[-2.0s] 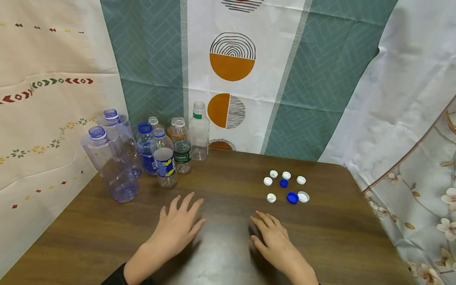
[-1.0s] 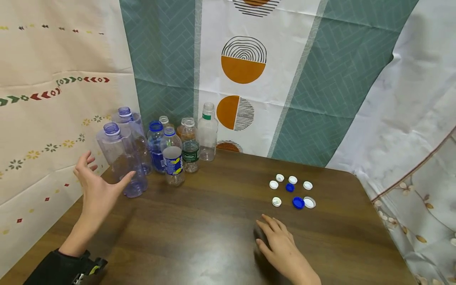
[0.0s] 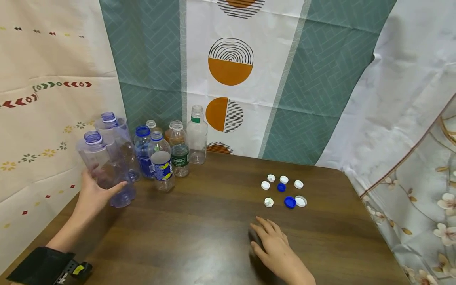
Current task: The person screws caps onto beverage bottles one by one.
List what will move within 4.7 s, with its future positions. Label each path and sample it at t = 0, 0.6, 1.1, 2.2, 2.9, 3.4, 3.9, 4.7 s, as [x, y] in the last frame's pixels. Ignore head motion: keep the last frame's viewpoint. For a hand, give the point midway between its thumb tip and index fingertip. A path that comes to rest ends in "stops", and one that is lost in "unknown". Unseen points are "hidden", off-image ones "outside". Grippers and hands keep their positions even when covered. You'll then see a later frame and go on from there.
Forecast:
large clear purple-tinted bottle: [108, 170] [124, 177] [166, 183] [227, 184] stops
left hand: [108, 172] [129, 180] [168, 186] [226, 189] stops
right hand: [249, 234] [248, 235] [246, 237] [246, 238] [245, 240] [252, 224] [270, 189] [260, 185]

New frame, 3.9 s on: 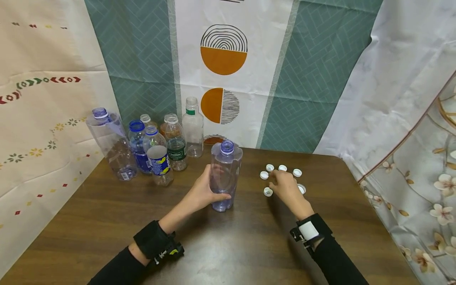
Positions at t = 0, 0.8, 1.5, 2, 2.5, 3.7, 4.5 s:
white bottle cap: [264, 175] [262, 175] [257, 169] [255, 164] [250, 164] [227, 143] [227, 145]
right hand: [269, 180] [259, 176] [255, 170] [254, 165] [249, 164] [226, 147] [224, 150]

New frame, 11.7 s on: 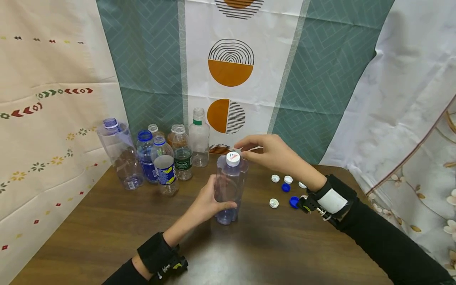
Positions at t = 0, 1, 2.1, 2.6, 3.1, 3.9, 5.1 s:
large clear purple-tinted bottle: [230, 190] [230, 190] [232, 187] [237, 145] [238, 134] [238, 139] [238, 139]
white bottle cap: [233, 158] [233, 158] [236, 155] [238, 114] [241, 106] [241, 111] [242, 111]
left hand: [229, 192] [230, 192] [231, 188] [236, 146] [236, 134] [235, 138] [165, 183]
right hand: [236, 152] [259, 186] [260, 195] [259, 197] stops

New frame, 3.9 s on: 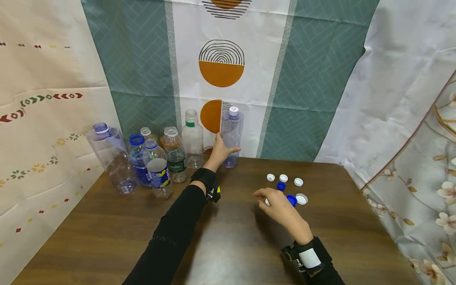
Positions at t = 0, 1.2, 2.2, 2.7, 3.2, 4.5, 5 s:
large clear purple-tinted bottle: [113, 159] [113, 159] [114, 158] [110, 160] [112, 175] [192, 188] [215, 180]
left hand: [229, 138] [157, 186] [107, 160] [113, 163] [118, 179] [192, 194] [215, 184]
right hand: [254, 199] [253, 200] [247, 209] [246, 209] [246, 209] [245, 211] [244, 213]

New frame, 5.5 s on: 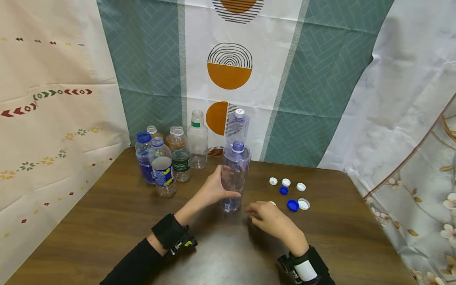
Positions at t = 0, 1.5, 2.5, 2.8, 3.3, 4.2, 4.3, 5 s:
white bottle cap: [286, 182] [284, 181] [271, 166] [265, 164] [261, 155] [241, 146] stops
right hand: [247, 216] [281, 181] [266, 166] [261, 163] [260, 154] [241, 149] [239, 150] [237, 152]

